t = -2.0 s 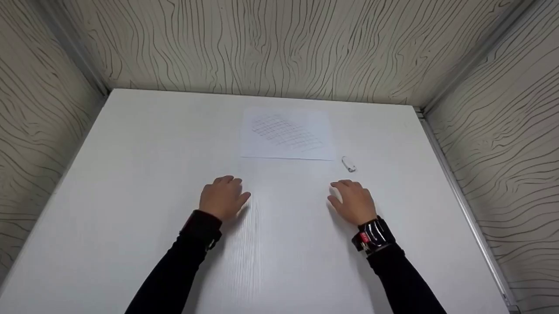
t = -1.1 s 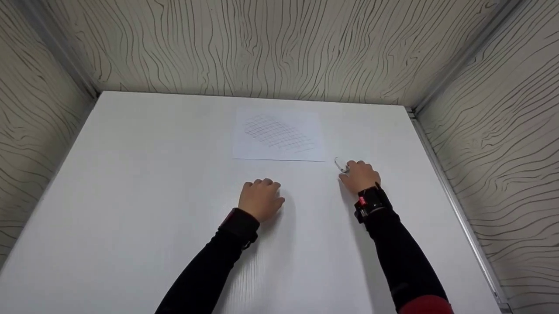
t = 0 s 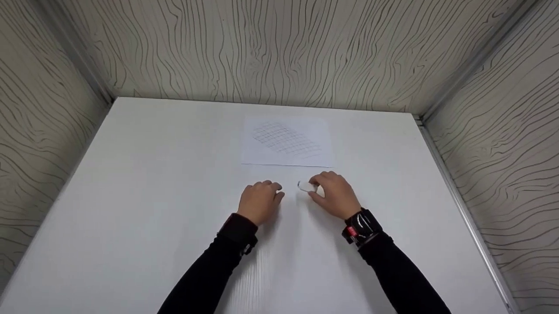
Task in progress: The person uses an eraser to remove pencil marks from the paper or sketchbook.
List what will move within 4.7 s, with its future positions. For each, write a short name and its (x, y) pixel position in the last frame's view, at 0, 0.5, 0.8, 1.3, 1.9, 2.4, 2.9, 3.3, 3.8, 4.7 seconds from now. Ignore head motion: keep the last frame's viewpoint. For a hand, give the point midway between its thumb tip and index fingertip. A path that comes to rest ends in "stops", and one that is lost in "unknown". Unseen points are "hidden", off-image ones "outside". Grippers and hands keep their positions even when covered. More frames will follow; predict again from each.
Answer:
small white eraser: (307, 187) (289, 200) (290, 201) (292, 203) (301, 201) (310, 198) (310, 193) (313, 186) (312, 187) hidden
paper sheet with pencil crosshatching: (287, 141) (287, 141) (287, 141) (287, 141) (287, 141) (287, 139) (284, 150) (289, 166) stops
left hand: (288, 199) (287, 208) (289, 207) (292, 209) (266, 187) (269, 180) (271, 194) (274, 209) stops
right hand: (316, 196) (296, 208) (296, 209) (297, 215) (307, 212) (314, 207) (315, 202) (321, 196) (320, 199) unknown

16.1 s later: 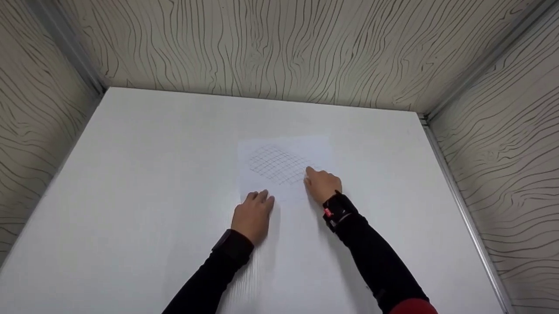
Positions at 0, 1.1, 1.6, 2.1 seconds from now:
right hand: (320, 186) (333, 188) (331, 190) unknown

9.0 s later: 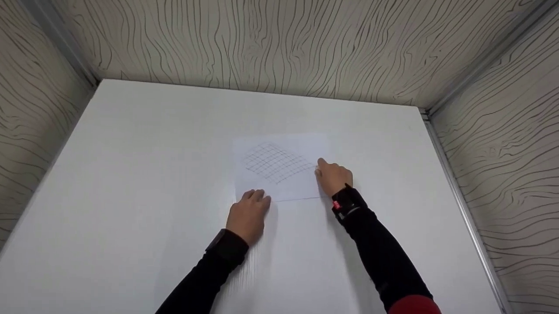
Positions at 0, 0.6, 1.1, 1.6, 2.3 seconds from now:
small white eraser: (317, 168) (335, 172) (325, 171) (289, 180) (297, 179)
right hand: (330, 177) (340, 181) (332, 181) (299, 188) (305, 189)

